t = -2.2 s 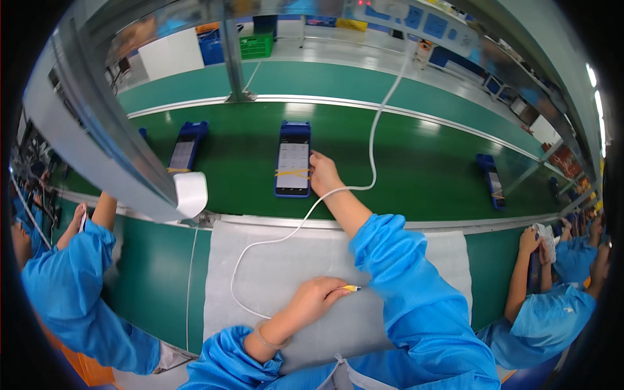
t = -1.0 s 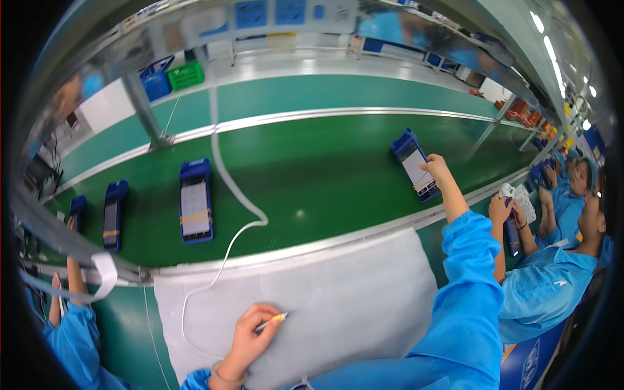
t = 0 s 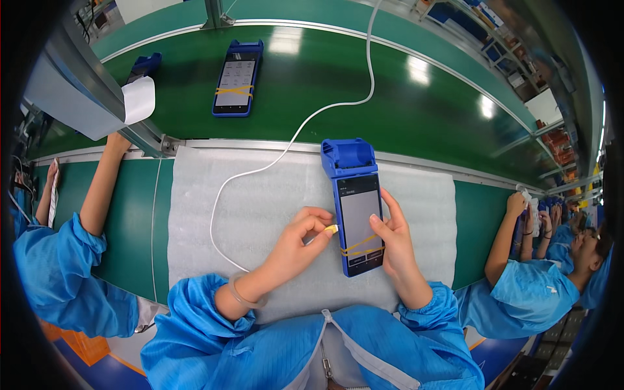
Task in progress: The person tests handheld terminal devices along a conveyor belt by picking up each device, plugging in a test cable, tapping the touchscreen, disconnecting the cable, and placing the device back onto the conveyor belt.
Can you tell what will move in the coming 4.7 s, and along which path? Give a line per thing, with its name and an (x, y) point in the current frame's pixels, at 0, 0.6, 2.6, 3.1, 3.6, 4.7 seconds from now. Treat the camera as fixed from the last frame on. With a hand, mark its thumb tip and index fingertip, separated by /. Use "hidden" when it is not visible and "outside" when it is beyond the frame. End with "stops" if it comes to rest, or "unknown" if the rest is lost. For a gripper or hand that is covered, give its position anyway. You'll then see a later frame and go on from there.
blue handheld terminal: (355, 208) (351, 200) (354, 196) (353, 194) (353, 195) (374, 141)
left hand: (329, 234)/(328, 238) (312, 225)/(309, 226) stops
right hand: (373, 218)/(380, 190) (362, 222)/(369, 195) (352, 259)/(373, 201) (346, 258)/(375, 200) (340, 266)/(373, 202) (386, 134)/(373, 128)

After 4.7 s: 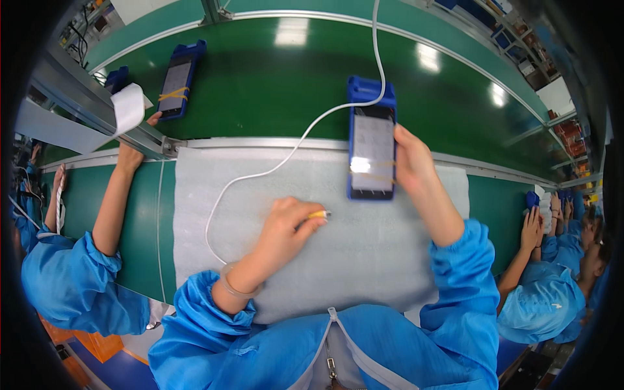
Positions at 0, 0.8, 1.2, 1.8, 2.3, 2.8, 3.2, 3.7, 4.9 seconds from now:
white test cable with yellow plug: (301, 141) (307, 125) (328, 110) (332, 111) (321, 117) (331, 114) (331, 110) (326, 115) (305, 138)
blue handheld terminal: (371, 141) (265, 60) stops
blue handheld terminal: hidden (514, 103) (514, 103) (514, 103) (514, 103) (514, 103) (499, 111) (477, 113) (355, 220)
left hand: (317, 219)/(319, 210) (324, 221)/(324, 216) (314, 215)/(315, 210) (313, 219)/(315, 213) (316, 220)/(318, 213) (317, 221)/(318, 214) (302, 217)/(304, 215) (300, 219)/(301, 218) (329, 237)/(330, 238)
right hand: (393, 127)/(379, 120) (348, 102)/(344, 101) (340, 197)/(332, 198) (328, 216)/(321, 208) (328, 217)/(323, 211) (333, 213)/(328, 201) (493, 117)/(496, 114) (474, 114)/(477, 118) (375, 219)/(382, 191)

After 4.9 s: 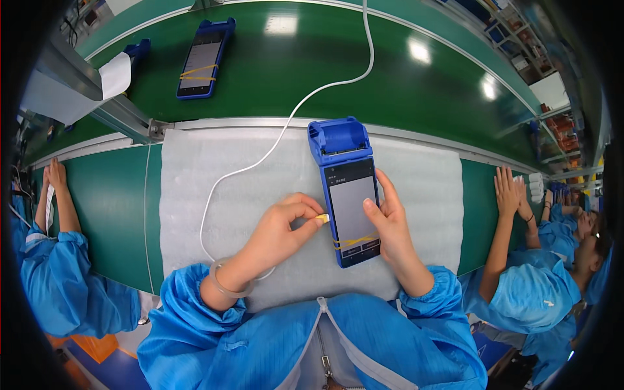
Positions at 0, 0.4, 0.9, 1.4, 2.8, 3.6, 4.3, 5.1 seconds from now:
white test cable with yellow plug: (292, 117) (290, 123) (284, 129) (284, 129) (282, 131) (283, 128) (284, 125) (311, 105)
blue handheld terminal: (348, 193) (347, 183) (355, 184) (355, 182) (352, 186) (353, 180) (355, 171) (288, 40)
left hand: (319, 221)/(320, 222) (303, 215)/(302, 211) (308, 221)/(305, 218) stops
right hand: (366, 201)/(372, 173) (350, 219)/(367, 180) (361, 251)/(374, 187) (364, 247)/(373, 186) (343, 259)/(376, 196) unknown

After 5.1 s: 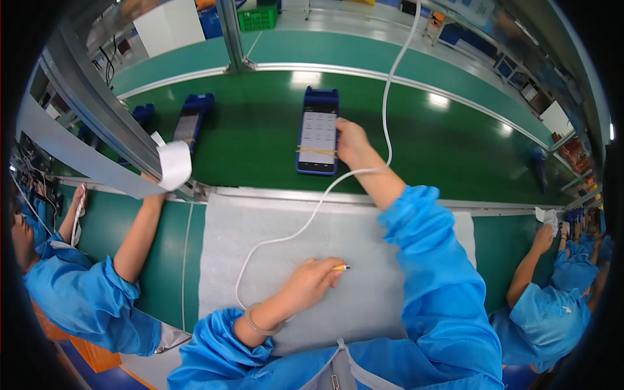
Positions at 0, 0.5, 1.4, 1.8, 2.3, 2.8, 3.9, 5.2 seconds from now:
white test cable with yellow plug: (337, 180) (348, 176) (372, 181) (372, 180) (372, 181) (373, 179) (372, 178) (365, 165)
blue handheld terminal: (319, 133) (287, 107) stops
left hand: (341, 275)/(343, 268) (340, 275)/(339, 272) (336, 279)/(338, 274) (337, 278)/(337, 275) (336, 279)/(336, 275) (338, 278)/(336, 274) (338, 280)/(336, 276) (338, 292)/(342, 284)
right hand: (334, 123)/(326, 119) (358, 152)/(354, 147) (345, 277)/(339, 270) (346, 276)/(339, 270) (345, 277)/(338, 269) (346, 276)/(341, 269) (345, 277)/(339, 269) (380, 240)/(369, 245)

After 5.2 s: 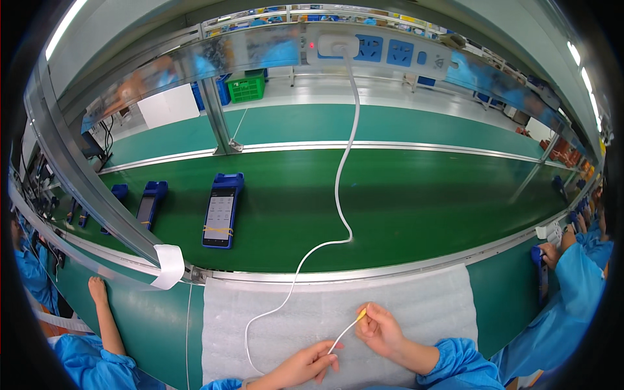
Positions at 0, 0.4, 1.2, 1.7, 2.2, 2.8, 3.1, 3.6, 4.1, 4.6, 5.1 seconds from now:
white test cable with yellow plug: (349, 240) (352, 240) (351, 246) (361, 247) (359, 247) (354, 228) (357, 234) (361, 241) stops
left hand: (335, 359)/(338, 351) (320, 344)/(330, 332) (326, 352)/(326, 334) (329, 352)/(327, 349) (326, 352)/(330, 347) (329, 353)/(326, 349) (330, 354)/(327, 348) (328, 352)/(328, 343) (328, 352)/(328, 346) (329, 355)/(327, 352) (329, 354)/(329, 346)
right hand: (371, 308)/(360, 314) (374, 302)/(362, 304) (342, 348)/(324, 341) (343, 342)/(331, 341) (344, 346)/(331, 342) (358, 319)/(349, 323) (354, 327)/(344, 329) (341, 345)/(326, 338) (339, 349)/(327, 343) stops

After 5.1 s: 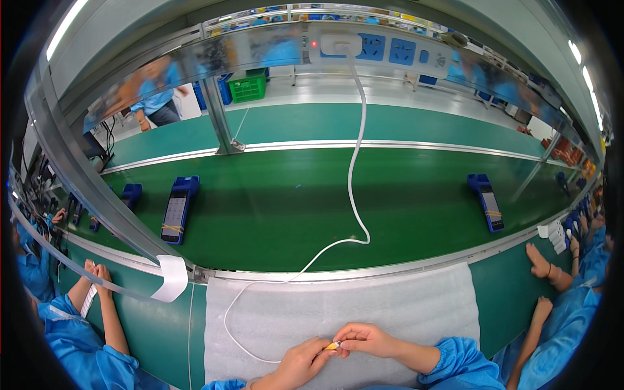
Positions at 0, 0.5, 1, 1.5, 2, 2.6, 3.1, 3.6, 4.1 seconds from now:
white test cable with yellow plug: (367, 242) (365, 242) (365, 241) (360, 242) (350, 238) (346, 242) (353, 243) (308, 259) (313, 257)
blue handheld terminal: (487, 203) (487, 203) (487, 203) (487, 203) (487, 203) (470, 206) (452, 213) (361, 322) (356, 327)
left hand: (333, 354)/(334, 346) (334, 353)/(334, 347) (335, 355)/(335, 348) (333, 352)/(334, 347) (328, 348)/(329, 345) (328, 346)/(328, 343) (328, 349)/(326, 346) (338, 347)/(346, 343) (341, 350)/(348, 347)
right hand: (345, 344)/(334, 341) (345, 347)/(336, 343) (344, 348)/(335, 345) (343, 348)/(331, 344) (357, 322)/(349, 333) (488, 196)/(486, 203) (466, 209)/(455, 209) (393, 309)/(375, 311) (389, 313)/(373, 315)

